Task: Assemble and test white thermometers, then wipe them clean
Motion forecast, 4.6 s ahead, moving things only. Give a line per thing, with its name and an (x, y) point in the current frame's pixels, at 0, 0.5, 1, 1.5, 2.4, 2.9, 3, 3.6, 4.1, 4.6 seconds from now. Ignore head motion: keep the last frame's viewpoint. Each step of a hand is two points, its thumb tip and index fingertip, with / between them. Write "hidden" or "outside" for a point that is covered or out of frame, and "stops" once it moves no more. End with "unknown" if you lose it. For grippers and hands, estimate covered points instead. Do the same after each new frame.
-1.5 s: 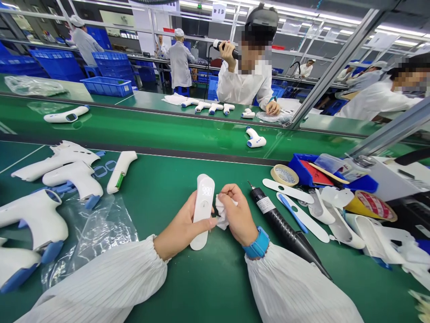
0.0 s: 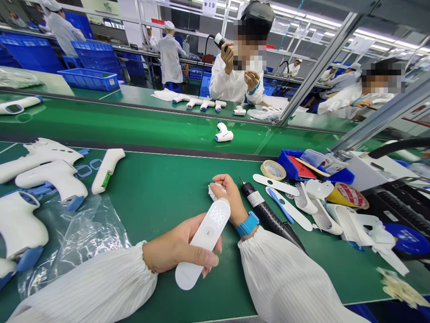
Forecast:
white thermometer: (204, 242) (192, 211) (190, 204) (189, 206) (192, 207) stops
white wiping cloth: (215, 191) (216, 202) (215, 205) (213, 207) (209, 200) (211, 203) (211, 204) (212, 205) stops
left hand: (217, 263)/(218, 241) (209, 221)/(203, 205) (205, 213)/(200, 198) (205, 211)/(200, 197) (208, 221)/(206, 191) (208, 224)/(206, 194) (208, 224)/(206, 194) (208, 225)/(206, 196) (206, 220)/(201, 200) (206, 214)/(200, 201)
right hand: (211, 183)/(214, 180) (213, 183)/(216, 180) (210, 187)/(213, 184) (208, 190)/(211, 187) (200, 198)/(202, 190) (202, 199)/(206, 198) (202, 198)/(206, 199) (204, 199)/(205, 201) (208, 193)/(213, 191) (210, 189)/(215, 186)

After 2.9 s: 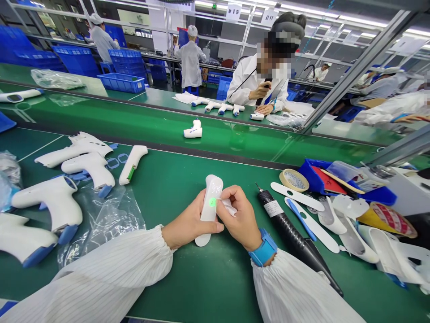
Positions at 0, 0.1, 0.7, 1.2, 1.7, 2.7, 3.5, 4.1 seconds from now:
white thermometer: (208, 209) (208, 210) (208, 212) (207, 210) (207, 210) (215, 242) (207, 208) (206, 206)
white wiping cloth: (228, 206) (228, 207) (229, 208) (229, 209) (229, 210) (231, 196) (227, 208) (226, 208)
left hand: (225, 227)/(223, 196) (225, 226)/(223, 196) (225, 228)/(223, 198) (223, 222)/(218, 202) (223, 217)/(217, 203) (232, 256)/(231, 241) (222, 216)/(217, 199) (222, 215)/(218, 195)
right hand: (219, 201)/(223, 200) (219, 200)/(223, 201) (221, 201)/(222, 203) (225, 195)/(231, 194) (227, 192)/(232, 189) (227, 189)/(231, 186) (224, 194)/(225, 192) (223, 196)/(224, 193)

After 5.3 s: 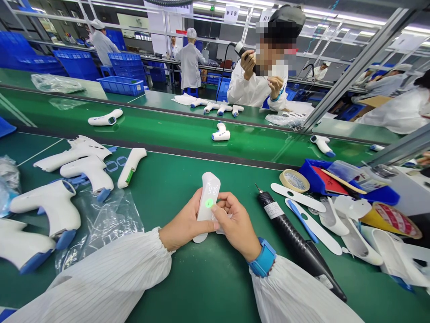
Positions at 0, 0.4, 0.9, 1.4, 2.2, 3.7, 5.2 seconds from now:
white thermometer: (206, 206) (206, 206) (205, 207) (210, 224) (217, 253) (206, 207) (206, 208)
white wiping cloth: (221, 222) (220, 222) (219, 222) (232, 212) (230, 208) (221, 221) (223, 218)
left hand: (224, 224)/(221, 191) (223, 223)/(219, 192) (221, 222)/(219, 194) (224, 215)/(226, 216) (234, 279)/(236, 252) (221, 222)/(218, 194) (222, 224)/(219, 197)
right hand: (213, 205)/(212, 200) (215, 204)/(211, 198) (215, 204)/(210, 198) (231, 189)/(226, 187) (228, 187)/(226, 188) (212, 205)/(212, 200) (212, 206)/(213, 204)

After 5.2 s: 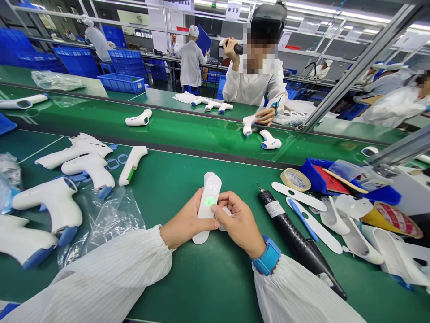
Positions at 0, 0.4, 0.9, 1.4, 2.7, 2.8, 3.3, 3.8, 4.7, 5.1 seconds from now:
white thermometer: (207, 206) (207, 207) (207, 209) (220, 252) (207, 210) stops
white wiping cloth: (224, 216) (225, 217) (222, 219) (232, 205) (233, 205) (233, 205) (227, 213) (222, 214) (223, 207) (223, 212)
left hand: (223, 222)/(221, 195) (222, 222)/(220, 195) (224, 222)/(219, 199) (235, 248)/(236, 248) (223, 222)/(217, 205) (222, 220)/(217, 204) (221, 223)/(217, 200) (220, 222)/(216, 200) stops
right hand: (213, 204)/(214, 203) (214, 204)/(214, 203) (218, 200)/(215, 204) (231, 185)/(226, 189) (234, 194)/(230, 186) (233, 193)/(232, 186) (220, 208)/(211, 204) (219, 210)/(209, 204) (222, 200)/(225, 196) (219, 207)/(213, 205)

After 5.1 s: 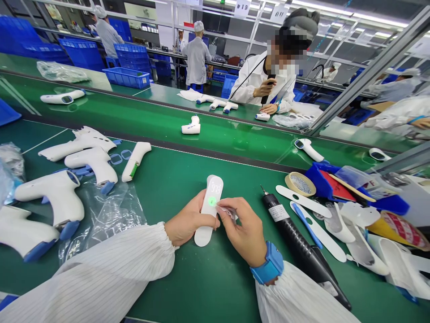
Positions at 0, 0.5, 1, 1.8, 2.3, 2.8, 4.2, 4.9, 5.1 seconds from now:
white thermometer: (209, 210) (207, 209) (208, 209) (220, 258) (221, 257) (212, 213) (209, 208) stops
white wiping cloth: (228, 214) hidden hidden (238, 203) (236, 203) (238, 205) (219, 215) (221, 218) (223, 218)
left hand: (221, 224)/(219, 202) (219, 223)/(217, 202) (218, 223)/(217, 201) (238, 247)/(246, 248) (233, 238)/(246, 247) (211, 186)/(227, 204) (208, 185)/(221, 200) (208, 185)/(220, 205) (207, 185)/(218, 204)
right hand: (223, 209)/(218, 206) (220, 216)/(210, 213) (226, 212)/(215, 210) (238, 190)/(240, 186) (236, 191)/(237, 187) (238, 191)/(239, 188) (217, 204)/(221, 197) (220, 203)/(221, 203) (223, 202)/(224, 201)

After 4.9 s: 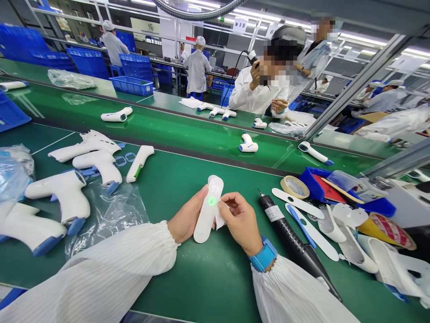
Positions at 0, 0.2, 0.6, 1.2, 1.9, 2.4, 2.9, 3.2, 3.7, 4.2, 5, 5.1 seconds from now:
white thermometer: (208, 209) (208, 208) (208, 209) (207, 208) (206, 209) (207, 209) (206, 210) (207, 209) (215, 227) (222, 247) (213, 210) (212, 209)
white wiping cloth: (220, 216) (222, 216) (221, 215) (216, 213) (213, 220) (213, 221) (213, 222) (214, 222) (232, 191) (227, 196) (234, 208) (234, 211)
left hand: (208, 185)/(219, 203) (208, 184)/(218, 202) (208, 184)/(221, 198) (208, 184)/(220, 199) (209, 186)/(217, 205) (209, 186)/(216, 207) (209, 186)/(216, 207) (208, 184)/(218, 204) (229, 214)/(234, 211) (233, 233)/(247, 232) (206, 183)/(225, 199) (206, 182)/(225, 200)
right hand: (219, 202)/(220, 202) (222, 200)/(223, 201) (228, 202)/(229, 199) (218, 211)/(213, 205) (219, 212)/(210, 208) (220, 213)/(210, 209) (221, 212)/(211, 209) (220, 213)/(212, 214) (238, 188)/(236, 188) (235, 188)/(234, 189) (242, 191)/(241, 193) (242, 193)/(242, 193)

